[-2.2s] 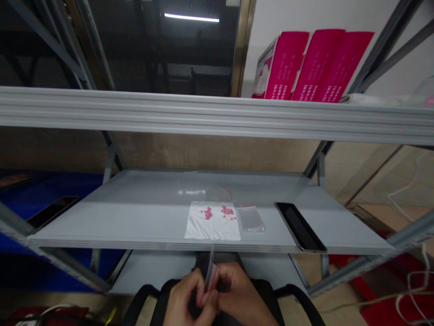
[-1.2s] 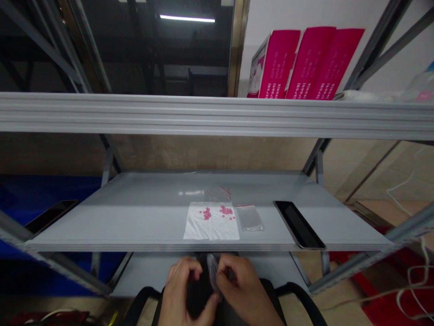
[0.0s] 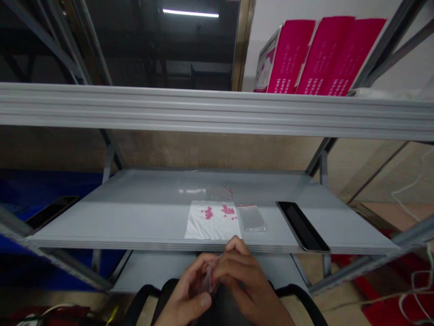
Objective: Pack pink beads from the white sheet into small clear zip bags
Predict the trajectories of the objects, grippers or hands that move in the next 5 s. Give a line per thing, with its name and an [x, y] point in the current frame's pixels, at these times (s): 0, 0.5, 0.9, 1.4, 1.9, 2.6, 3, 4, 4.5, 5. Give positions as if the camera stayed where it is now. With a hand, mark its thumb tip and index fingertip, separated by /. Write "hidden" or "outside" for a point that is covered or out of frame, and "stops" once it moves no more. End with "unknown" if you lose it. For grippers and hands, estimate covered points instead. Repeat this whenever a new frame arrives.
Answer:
small clear zip bag: [207, 281] [205, 287] [203, 285] [185, 221] [193, 210] [196, 209] [198, 209] [193, 231] [219, 266] [225, 269]
left hand: [207, 298]/[220, 264] [212, 297]/[218, 261] [210, 287]/[211, 255] [190, 225]/[191, 210] [193, 217]/[199, 204] [193, 215]/[200, 203] [193, 213]/[201, 204] [204, 233]/[199, 211] [213, 238]/[212, 239] [214, 246]/[215, 250]
right hand: [218, 272]/[207, 291] [216, 276]/[211, 294] [214, 270]/[205, 285] [236, 224]/[228, 222] [213, 205]/[207, 200] [212, 207]/[207, 202] [211, 207]/[206, 202] [206, 228]/[206, 217] [221, 245]/[222, 252] [230, 247]/[226, 255]

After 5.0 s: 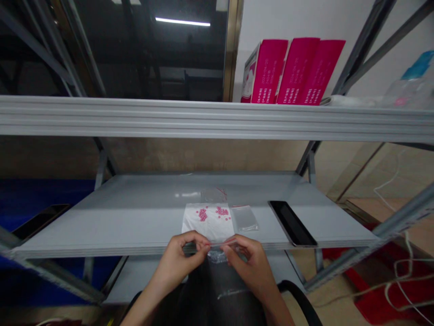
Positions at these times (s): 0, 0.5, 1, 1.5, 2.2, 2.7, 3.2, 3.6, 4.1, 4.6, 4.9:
small clear zip bag: [218, 267] [221, 261] [218, 264] [218, 264] [218, 264] [218, 262] [218, 258] [216, 255] [213, 201] [215, 193] [215, 191]
left hand: [208, 246]/[209, 250] [209, 251]/[212, 258] [210, 256]/[213, 263] [208, 254]/[212, 261] [207, 253]/[209, 261] [206, 252]/[209, 261] [205, 248]/[207, 257] [205, 241]/[206, 250] [210, 187]/[210, 180] [211, 187]/[209, 184] [213, 189]/[212, 185]
right hand: [223, 246]/[220, 254] [226, 255]/[221, 239] [223, 260]/[218, 259] [224, 259]/[220, 257] [225, 258]/[220, 255] [227, 253]/[223, 255] [229, 246]/[228, 250] [232, 244]/[232, 251] [218, 194]/[217, 193] [220, 183]/[221, 181] [218, 186]/[219, 185]

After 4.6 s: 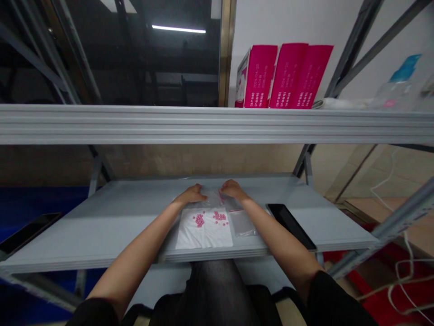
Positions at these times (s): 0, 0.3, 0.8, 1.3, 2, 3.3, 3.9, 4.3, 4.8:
small clear zip bag: [212, 197] [213, 195] [213, 192] [216, 186] [212, 188] [213, 195] [213, 201] stops
clear zip bags with pink beads: hidden hidden [213, 192] [217, 186] [213, 188] [213, 195] [213, 201] stops
left hand: [208, 192]/[206, 188] [211, 194]/[210, 189] [212, 188]/[212, 183] [212, 186]/[211, 176] [211, 188]/[211, 180] [208, 190]/[208, 184] [191, 237]/[192, 212] [196, 239]/[195, 214] [198, 240]/[194, 215]
right hand: [218, 187]/[219, 185] [215, 191]/[217, 190] [214, 189]/[214, 188] [217, 183]/[217, 180] [214, 185]/[214, 182] [217, 185]/[217, 182] [234, 226]/[229, 222] [238, 227]/[232, 222] [235, 219]/[233, 222]

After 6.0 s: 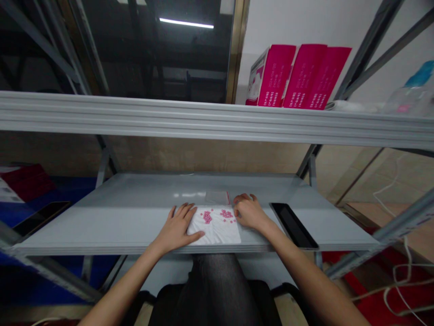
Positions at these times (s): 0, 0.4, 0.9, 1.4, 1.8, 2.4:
right hand: [240, 213]/[238, 218] [230, 210]/[226, 214] [239, 215]/[236, 219] [238, 216]/[234, 221] [232, 210]/[229, 214] [233, 218]/[232, 222]

